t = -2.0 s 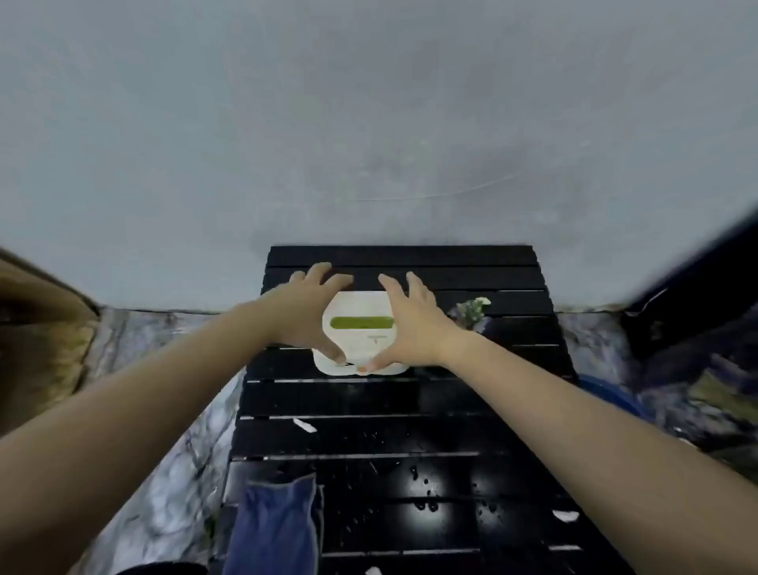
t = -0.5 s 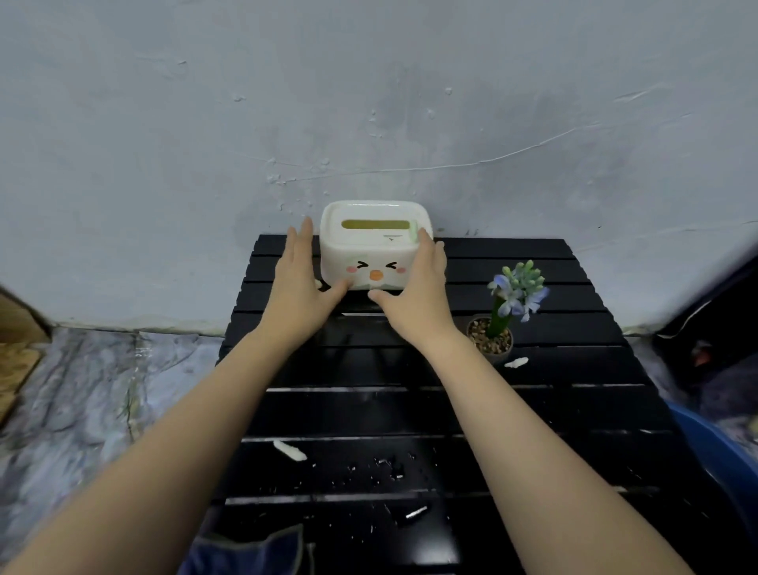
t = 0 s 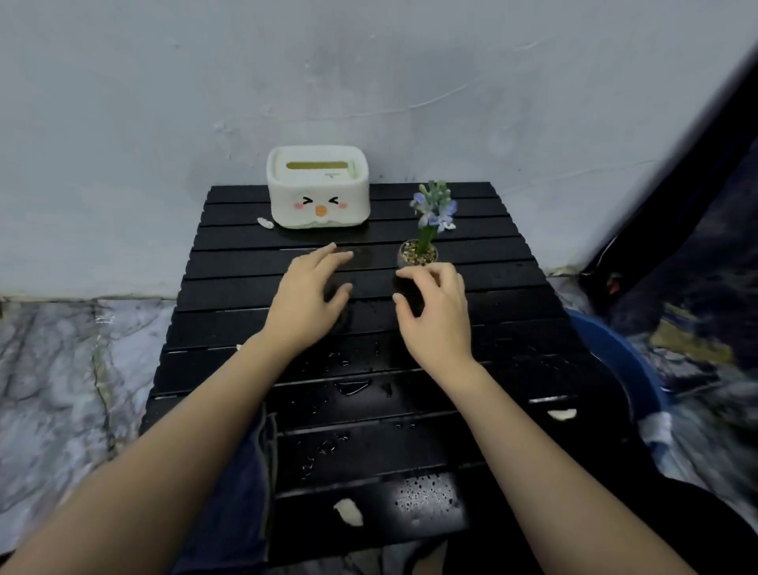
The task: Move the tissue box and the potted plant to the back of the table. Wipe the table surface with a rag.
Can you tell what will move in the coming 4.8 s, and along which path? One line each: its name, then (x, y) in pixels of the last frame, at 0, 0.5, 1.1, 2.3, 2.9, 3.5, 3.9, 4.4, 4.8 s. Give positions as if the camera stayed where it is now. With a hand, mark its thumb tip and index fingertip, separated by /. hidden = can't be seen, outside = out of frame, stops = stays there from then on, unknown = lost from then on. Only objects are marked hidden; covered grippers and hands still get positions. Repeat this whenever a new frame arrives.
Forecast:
potted plant with blue flowers: (424, 235) (419, 233) (407, 179) (401, 181) stops
blue rag: (237, 504) (237, 504) (237, 504) (248, 388) (348, 326) (225, 313) (286, 299) (300, 265) (246, 291)
long white paper scrap: (239, 347) (239, 347) (239, 347) (239, 347) (239, 347) (255, 362) (316, 364) (409, 366) (409, 366)
left hand: (349, 288)/(348, 255) (367, 297)/(363, 270) (365, 296)/(361, 275) (266, 481)/(195, 418) (357, 416)/(361, 391) (233, 373)/(203, 335) (310, 333)/(292, 313) (294, 280)/(308, 305) (267, 316)/(246, 289)
right hand: (397, 296)/(400, 273) (416, 275)/(403, 252) (400, 219)/(393, 200) (404, 398)/(430, 345) (421, 420)/(439, 370) (412, 401)/(435, 348) (412, 400)/(434, 348) (414, 401)/(435, 349) (418, 401)/(438, 349)

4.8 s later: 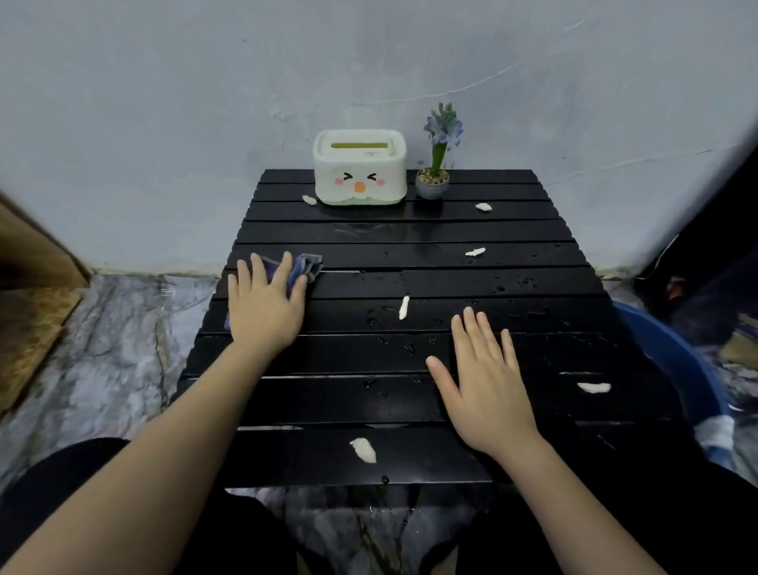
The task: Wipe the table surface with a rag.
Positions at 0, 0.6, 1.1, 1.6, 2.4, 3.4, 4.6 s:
blue rag: (285, 275) (442, 251) (345, 246) (387, 215) (343, 321) (232, 434) (369, 298)
left hand: (298, 274)/(281, 251) (441, 251)/(444, 259) (370, 249)/(348, 229) (388, 222)/(391, 216) (355, 328)/(340, 294) (232, 466)/(258, 411) (368, 320)/(352, 303)
right hand: (435, 356)/(459, 313) (431, 352)/(454, 313) (431, 352)/(456, 313) (432, 352)/(455, 312) (440, 388)/(465, 336) (441, 388)/(469, 336) (580, 419)/(629, 370)

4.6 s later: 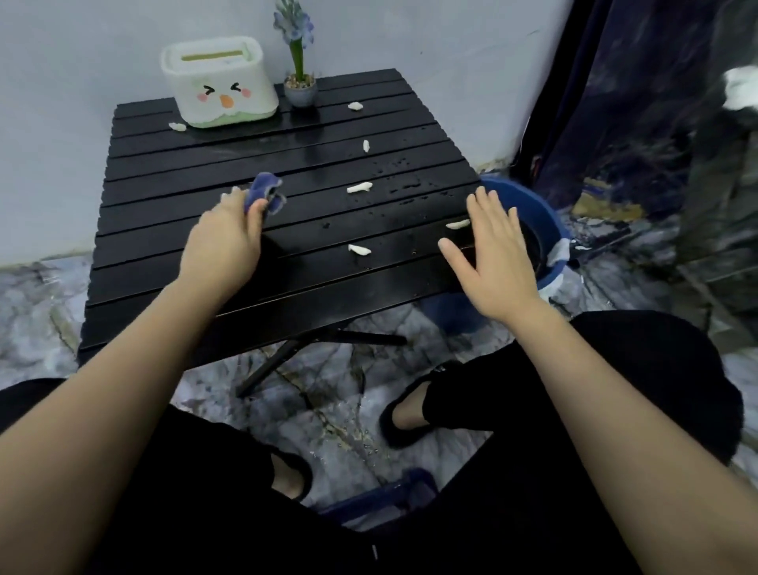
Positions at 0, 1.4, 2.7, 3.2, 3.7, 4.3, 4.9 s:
blue rag: (263, 194) (262, 154) (369, 132) (431, 121) (308, 264) (419, 234) (496, 159)
white paper scrap: (359, 249) (359, 249) (359, 249) (359, 249) (359, 249) (435, 231) hidden
left hand: (261, 202)/(245, 198) (266, 158)/(241, 144) (375, 134)/(355, 127) (440, 99)/(440, 119) (310, 274)/(324, 244) (434, 242)/(424, 205) (498, 155)/(491, 166)
right hand: (443, 237)/(475, 196) (460, 254)/(507, 214) (456, 249)/(504, 214) (458, 244)/(505, 213) (461, 248)/(512, 215) (456, 256)/(512, 218) (463, 250)/(517, 211)

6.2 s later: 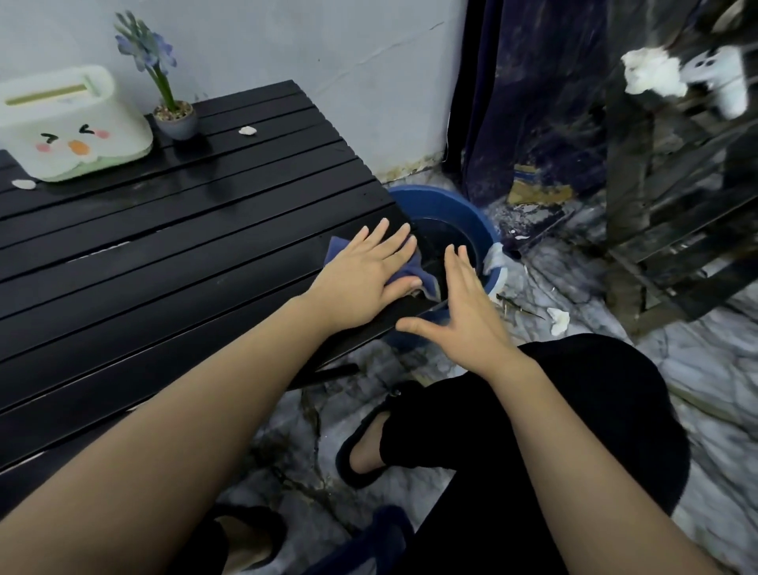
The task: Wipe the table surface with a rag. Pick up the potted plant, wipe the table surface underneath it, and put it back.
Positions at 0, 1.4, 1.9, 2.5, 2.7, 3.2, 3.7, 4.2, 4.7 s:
potted plant with blue flowers: (163, 87) (163, 87) (163, 87) (163, 87) (163, 87) (163, 87) (165, 88) (191, 28) (213, 3)
blue rag: (391, 262) (392, 200) (97, 340) (308, 352) (256, 317) (78, 164) (160, 191) (158, 106) (290, 141)
white paper scrap: (248, 130) (248, 130) (248, 130) (248, 130) (248, 130) (248, 130) (248, 130) (248, 130) (307, 144)
left hand: (415, 281)/(412, 238) (408, 202)/(401, 212) (113, 337)/(105, 307) (327, 365)/(320, 331) (270, 313)/(280, 316) (83, 147)/(88, 203) (165, 184)/(116, 168) (156, 114)/(149, 107) (281, 135)/(285, 148)
right hand: (397, 320)/(449, 244) (396, 280)/(447, 240) (307, 292)/(329, 246) (335, 283)/(327, 251) (317, 276)/(317, 244) (184, 176)/(175, 147) (172, 144)/(155, 114) (197, 92)/(180, 65) (224, 70)/(206, 45)

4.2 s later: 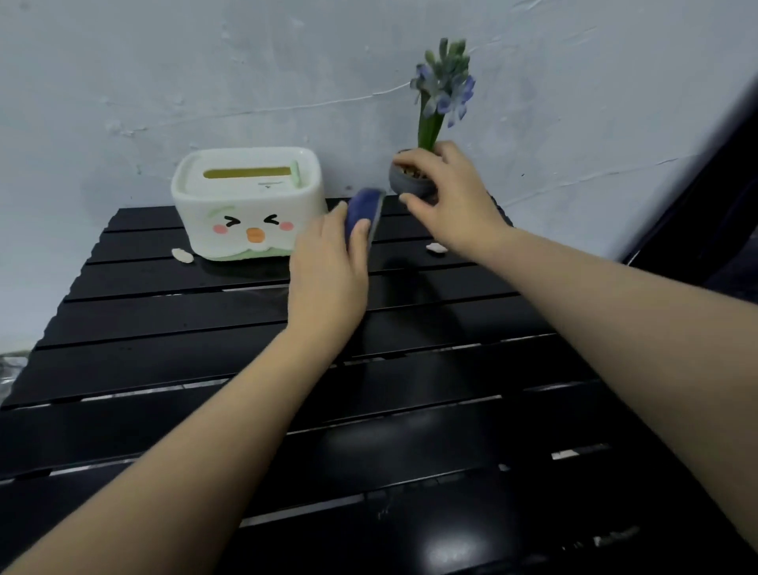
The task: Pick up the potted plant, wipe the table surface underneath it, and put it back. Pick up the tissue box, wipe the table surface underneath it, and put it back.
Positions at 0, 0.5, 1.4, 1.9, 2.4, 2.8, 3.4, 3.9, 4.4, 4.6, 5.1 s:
white tissue box with cartoon face: (250, 204) (250, 204) (250, 204) (250, 204) (250, 204) (250, 204) (250, 204) (250, 204) (253, 201) (254, 201) (261, 173)
potted plant with blue flowers: (428, 133) (468, 112) (497, 103) (506, 106) (504, 110) (469, 124) (428, 191) (417, 180) stops
blue rag: (364, 213) (502, 284) (480, 241) (425, 203) (527, 255) (593, 392) (368, 271) (356, 308) (71, 215) (112, 248) (111, 251)
white paper scrap: (436, 248) (519, 291) (563, 327) stops
left hand: (361, 225)/(350, 209) (500, 280)/(485, 285) (480, 247)/(477, 232) (433, 214)/(418, 190) (505, 266)/(527, 264) (549, 375)/(581, 386) (360, 293)/(364, 270) (324, 327)/(340, 304) (43, 228)/(53, 213) (132, 253)/(104, 229) (162, 254)/(162, 249)
right hand: (405, 200)/(397, 167) (450, 184)/(439, 153) (470, 172)/(462, 139) (478, 173)/(469, 141) (475, 172)/(467, 141) (448, 195)/(436, 168) (413, 248)/(404, 212) (387, 284)/(387, 233) (250, 245)/(298, 146) (243, 244)/(286, 142) (250, 209)/(298, 148)

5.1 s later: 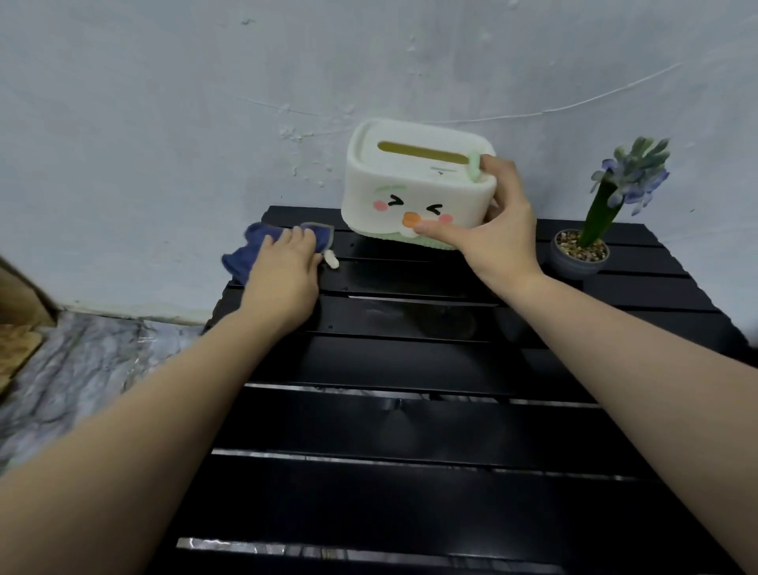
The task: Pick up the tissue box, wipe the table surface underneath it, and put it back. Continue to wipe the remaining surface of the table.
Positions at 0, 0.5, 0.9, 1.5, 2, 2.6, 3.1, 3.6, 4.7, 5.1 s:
white tissue box with cartoon face: (418, 185) (428, 116) (441, 119) (449, 127) (445, 128) (432, 143) (401, 187) (395, 219) (415, 228) (415, 228)
blue rag: (270, 245) (460, 296) (358, 292) (346, 225) (454, 244) (273, 238) (443, 329) (269, 289) (408, 345) outside
white paper scrap: (332, 258) (463, 343) (463, 343) (463, 343) (463, 343) (463, 343) (463, 343) (463, 343) (463, 343) (704, 460)
left hand: (311, 254)/(309, 249) (438, 293)/(455, 278) (371, 284)/(350, 241) (353, 225)/(350, 254) (451, 253)/(437, 236) (272, 247)/(266, 249) (432, 334)/(441, 297) (266, 303)/(262, 293) (416, 373)/(405, 328) outside
right hand: (414, 222)/(468, 163) (431, 166)/(498, 85) (441, 170)/(512, 87) (451, 176)/(514, 97) (447, 170)/(502, 101) (429, 184)/(483, 118) (400, 222)/(449, 160) (397, 253)/(444, 182) outside/(685, 514) outside

